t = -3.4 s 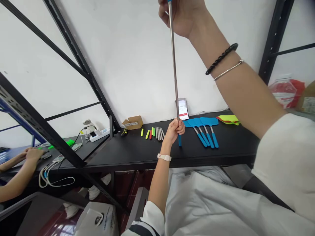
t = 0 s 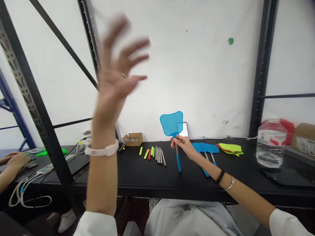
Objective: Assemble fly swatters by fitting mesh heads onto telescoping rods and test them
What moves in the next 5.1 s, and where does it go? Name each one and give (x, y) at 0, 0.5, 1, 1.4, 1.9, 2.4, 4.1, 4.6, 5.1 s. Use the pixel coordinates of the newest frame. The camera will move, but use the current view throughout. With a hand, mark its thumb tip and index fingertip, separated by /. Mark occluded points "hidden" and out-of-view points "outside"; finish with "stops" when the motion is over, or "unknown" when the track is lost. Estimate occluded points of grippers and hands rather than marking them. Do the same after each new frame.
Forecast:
blue telescoping fly swatter: (175, 139) (177, 141) (174, 143) (178, 145) (173, 150) (161, 162) (157, 184) (168, 181) (177, 174)
left hand: (151, 85)/(159, 67) (185, 111)/(178, 120) (168, 111)/(167, 118) (168, 128)/(169, 133) (170, 136)/(171, 142) (144, 138)/(145, 142) (97, 155)/(98, 156) (105, 154)/(104, 158) (129, 145)/(128, 149)
right hand: (175, 139)/(171, 141) (177, 142)/(172, 142) (177, 149)/(174, 154) (178, 147)/(176, 150) (175, 153)/(176, 158) (177, 177)/(179, 185) unknown

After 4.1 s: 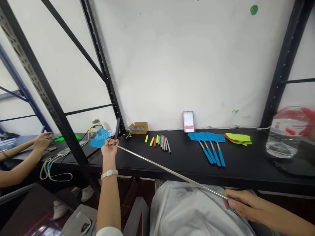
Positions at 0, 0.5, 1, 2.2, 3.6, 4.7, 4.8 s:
blue telescoping fly swatter: (162, 168) (173, 166) (182, 160) (182, 150) (179, 150) (184, 150) (185, 151)
left hand: (107, 141)/(107, 142) (114, 140)/(113, 144) (135, 132)/(135, 136) (167, 134)/(170, 139) (152, 127)/(156, 120) (158, 127)/(161, 118) (159, 127)/(161, 117)

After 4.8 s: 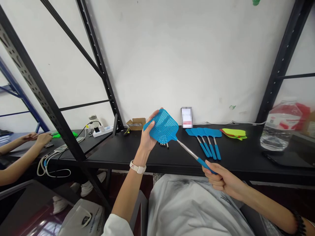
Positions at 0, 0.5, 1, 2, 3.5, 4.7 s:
blue telescoping fly swatter: (181, 144) (183, 145) (184, 146) (185, 141) (175, 137) (160, 147)
left hand: (156, 121)/(158, 112) (158, 121)/(160, 112) (160, 121)/(161, 111) (180, 131)/(183, 136) (173, 131)/(174, 133) (135, 127)/(137, 128)
right hand: (206, 161)/(211, 174) (207, 161)/(212, 174) (209, 164)/(215, 175) (205, 158)/(209, 170) (201, 160)/(205, 174) (208, 175)/(217, 188)

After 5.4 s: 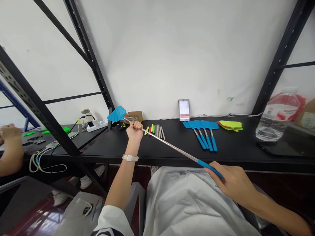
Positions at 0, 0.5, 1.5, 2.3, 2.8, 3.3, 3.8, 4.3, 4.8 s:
blue telescoping fly swatter: (162, 141) (171, 133) (174, 133) (178, 139) (187, 139) (184, 139) (184, 134) (195, 122) (221, 125)
left hand: (133, 121)/(133, 125) (158, 119)/(160, 125) (144, 113)/(151, 115) (159, 116)/(155, 108) (174, 120)/(169, 111) (172, 124)/(171, 120) (170, 125)/(171, 126) (186, 137)/(187, 132) (203, 150)/(207, 141)
right hand: (205, 171)/(210, 174) (205, 159)/(211, 175) (204, 157)/(207, 166) (206, 159)/(212, 173) (211, 159)/(218, 170) (203, 157)/(200, 163) (204, 150)/(198, 150) (210, 135)/(207, 132) (228, 136)/(223, 134)

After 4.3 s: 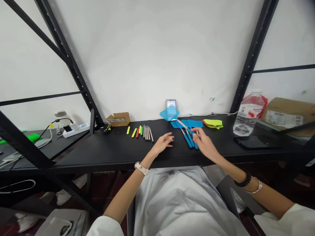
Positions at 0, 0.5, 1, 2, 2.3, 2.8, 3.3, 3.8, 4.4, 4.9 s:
blue telescoping fly swatter: (180, 123) (204, 124) (204, 129) (203, 132) stops
neon yellow mesh swatter head: (213, 123) (213, 123) (213, 123) (212, 122) (210, 119) (214, 111) (191, 112) (166, 134) (175, 137) (175, 138)
stack of yellow, red and green mesh heads: (213, 125) (213, 125) (213, 125) (212, 123) (210, 119) (214, 112) (192, 113) (166, 136) (173, 139) (169, 138)
left hand: (173, 137)/(174, 133) (189, 150)/(193, 140) (204, 148)/(205, 139) (212, 150)/(208, 139) (211, 149)/(208, 139) (211, 148)/(208, 139) (191, 125)/(182, 118) (168, 135)/(168, 127) (176, 145)/(176, 133) (167, 142)/(169, 140)
right hand: (194, 135)/(192, 132) (211, 134)/(207, 132) (204, 139)/(204, 133) (207, 124)/(211, 122) (209, 122)/(211, 119) (216, 117)/(217, 112) (196, 118)/(197, 109) (173, 150)/(168, 138) (178, 141)/(181, 126) (178, 140)/(181, 131)

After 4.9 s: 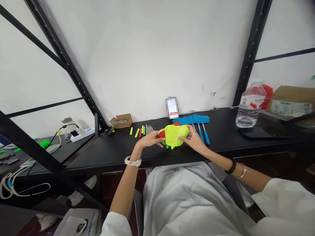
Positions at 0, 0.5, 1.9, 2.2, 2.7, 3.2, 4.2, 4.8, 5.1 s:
stack of yellow, red and green mesh heads: (170, 136) (166, 136) (167, 137) (167, 137) (167, 138) (121, 131) (116, 146) stops
left hand: (168, 140)/(170, 137) (164, 144)/(163, 141) (169, 141)/(171, 136) (172, 143)/(173, 135) (170, 144)/(172, 137) (120, 136)/(120, 129) (109, 141)/(105, 145) (156, 135)/(152, 138) (159, 138)/(154, 140)

